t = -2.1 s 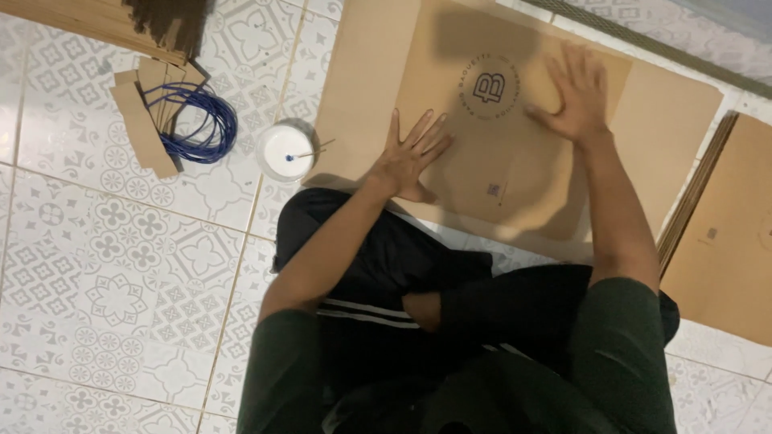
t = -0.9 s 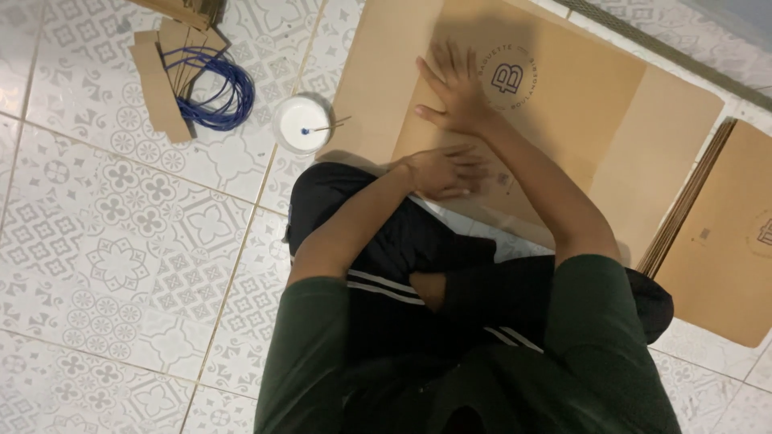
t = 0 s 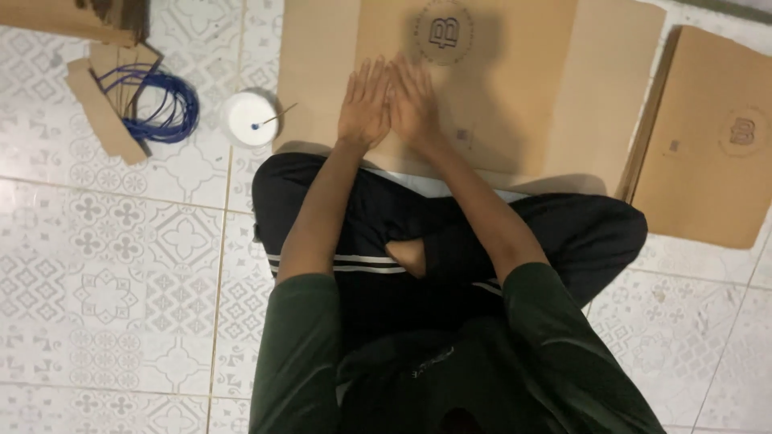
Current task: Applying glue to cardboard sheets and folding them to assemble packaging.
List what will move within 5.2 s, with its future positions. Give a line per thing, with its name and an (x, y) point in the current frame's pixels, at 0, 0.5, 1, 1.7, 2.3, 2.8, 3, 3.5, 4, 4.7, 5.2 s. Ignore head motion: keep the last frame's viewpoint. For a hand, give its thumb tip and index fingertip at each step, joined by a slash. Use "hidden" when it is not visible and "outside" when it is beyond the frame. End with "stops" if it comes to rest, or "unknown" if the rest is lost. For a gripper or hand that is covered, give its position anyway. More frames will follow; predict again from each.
left hand: (389, 97)/(386, 65) (395, 100)/(388, 65) (367, 75)/(359, 48) (380, 86)/(378, 57) (382, 85)/(381, 58) (458, 100)/(458, 72) (501, 110)/(503, 80) (349, 76)/(353, 44) (368, 84)/(367, 51) (363, 91)/(362, 53) (362, 117)/(360, 54)
right hand: (391, 92)/(392, 63) (453, 111)/(454, 84) (539, 99)/(560, 74) (428, 104)/(438, 70) (529, 110)/(537, 78) (543, 111)/(555, 82) (547, 111)/(558, 85) (553, 108)/(561, 80) (540, 108)/(548, 80) (375, 77)/(377, 40) (355, 78)/(368, 42)

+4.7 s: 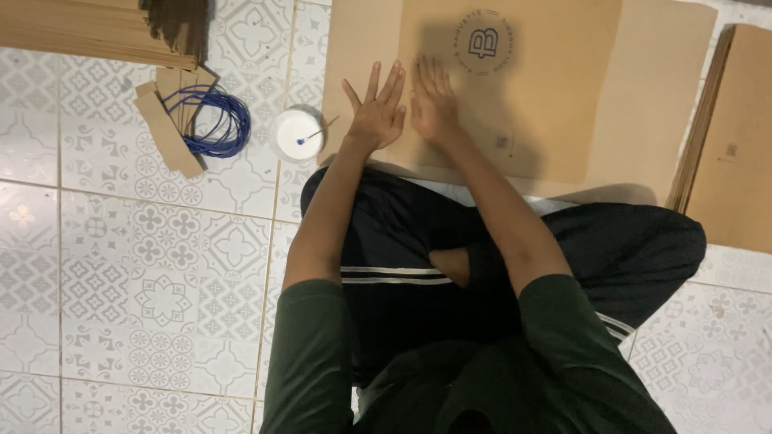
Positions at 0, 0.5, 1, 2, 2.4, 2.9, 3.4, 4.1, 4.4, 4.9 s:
brown paper bag with logo and QR code: (501, 80) (501, 80) (501, 80) (501, 80) (501, 80) (484, 85) (493, 83) (497, 85) (528, 95) outside
left hand: (400, 108)/(400, 72) (399, 133)/(398, 74) (397, 127)/(396, 75) (396, 126)/(395, 77) (396, 127)/(394, 78) (408, 116)/(388, 80) (402, 102)/(393, 93) (414, 111)/(384, 92) (417, 112)/(389, 90) (474, 140)/(467, 106)
right hand: (412, 94)/(415, 60) (393, 96)/(406, 62) (489, 106)/(485, 106) (405, 135)/(403, 100) (540, 151)/(547, 115) (569, 130)/(592, 106) (572, 128)/(579, 114) (580, 126)/(591, 119) (628, 127)/(627, 128) outside

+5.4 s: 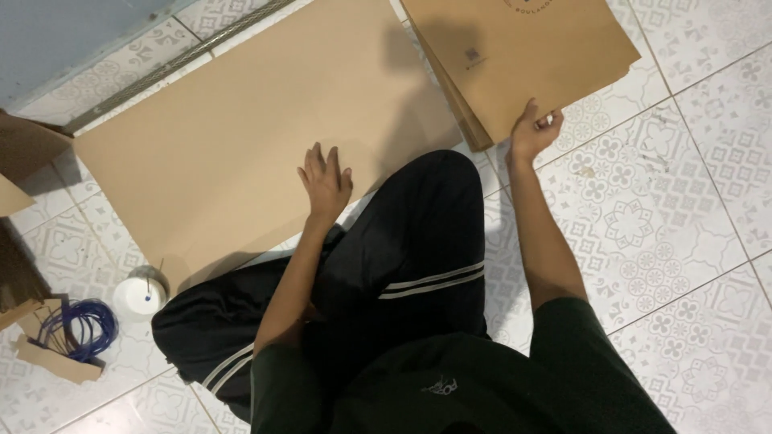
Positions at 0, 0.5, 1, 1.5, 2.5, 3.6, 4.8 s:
brown paper bag with logo and QR code: (519, 30) (492, 21) stops
narrow brown paper bag with logo: hidden hidden hidden hidden hidden (206, 164) (269, 140)
left hand: (350, 170)/(336, 146) (370, 186)/(367, 162) (372, 187)/(364, 164) (369, 187)/(363, 164) (335, 184)/(330, 169) (191, 208)/(153, 202) (241, 187)/(219, 166)
right hand: (536, 97)/(551, 100) (491, 104)/(522, 97) (445, 110)/(450, 94) (433, 110)/(430, 98) (430, 96)/(433, 86) (208, 213)/(194, 194) (276, 148)/(266, 112)

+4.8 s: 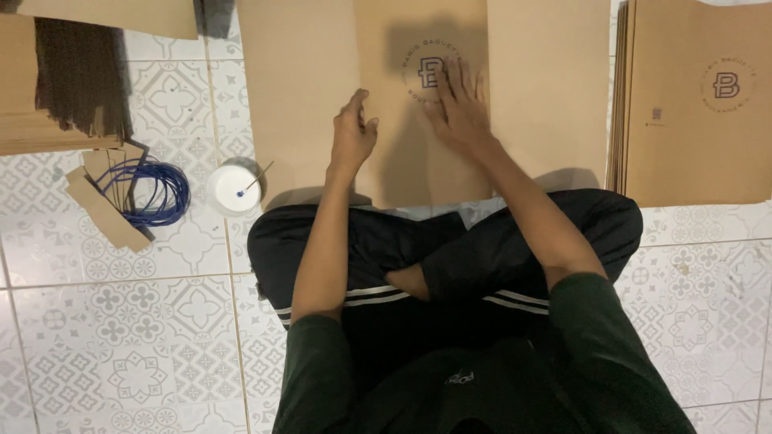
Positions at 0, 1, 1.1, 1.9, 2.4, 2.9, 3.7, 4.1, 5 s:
narrow brown paper bag with logo: (428, 94) (431, 99) (432, 98) (425, 94) (429, 88) (429, 89) (431, 92) (431, 88) (448, 80)
left hand: (372, 124)/(366, 93) (376, 130)/(373, 98) (375, 129)/(373, 99) (444, 165)/(438, 131) (471, 167)/(472, 143) (485, 163)/(480, 146) (487, 178)/(488, 159) (483, 194)/(489, 178) (466, 128)/(466, 115)
right hand: (429, 105)/(439, 65) (442, 94)/(457, 60) (442, 95)/(458, 60) (476, 101)/(471, 77) (485, 110)/(486, 95) (492, 113)/(491, 95) (492, 87)/(488, 72) (493, 82)/(487, 66) (491, 127)/(489, 115)

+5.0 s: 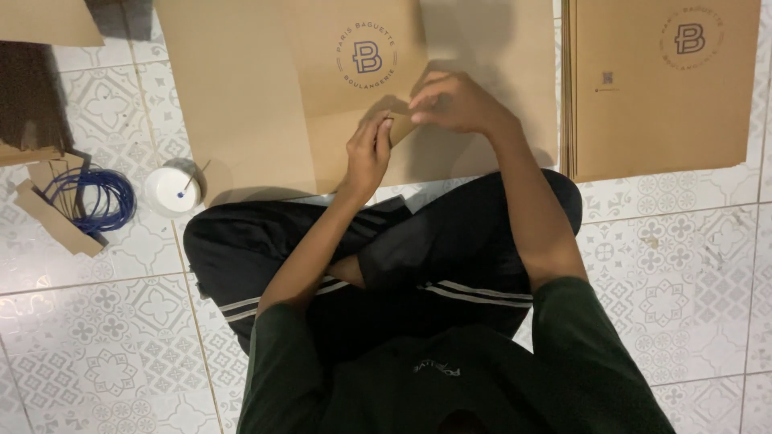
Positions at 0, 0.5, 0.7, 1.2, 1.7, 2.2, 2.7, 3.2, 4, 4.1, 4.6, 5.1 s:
narrow brown paper bag with logo: (363, 77) (363, 79) (363, 79) (365, 76) (373, 81) (374, 83) (376, 85) (375, 86) (378, 84) (380, 83) (365, 84) (367, 85)
left hand: (388, 125)/(387, 112) (395, 122)/(387, 109) (399, 124)/(400, 124) (432, 182)/(440, 174) (444, 173)/(450, 150) (451, 176)/(429, 120) (452, 181)/(429, 117) (446, 168)/(419, 117) (394, 128)/(366, 92) (400, 134)/(377, 96) (438, 170)/(418, 136) (443, 172)/(419, 136)
right hand: (415, 123)/(413, 110) (405, 119)/(401, 113) (405, 128)/(407, 124) (435, 88)/(426, 73) (433, 69)/(429, 57) (433, 74)/(444, 72) (436, 68)/(434, 69) (441, 63)/(437, 61) (384, 116)/(369, 87) (391, 110)/(377, 81) (426, 68)/(426, 61) (426, 63)/(429, 52)

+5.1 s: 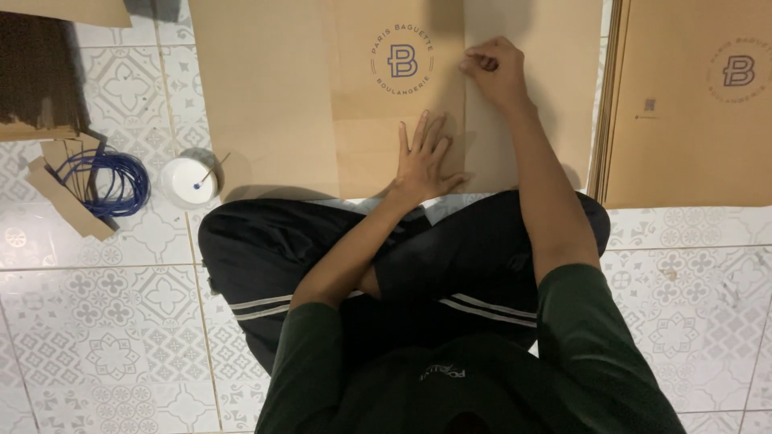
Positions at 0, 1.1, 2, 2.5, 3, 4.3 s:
left hand: (468, 177)/(446, 138) (446, 148)/(427, 100) (470, 181)/(455, 128) (469, 184)/(456, 130) (468, 185)/(455, 133) (465, 201)/(454, 129)
right hand: (463, 65)/(467, 54) (462, 65)/(463, 57) (418, 55)/(430, 8) (450, 4)/outside outside outside

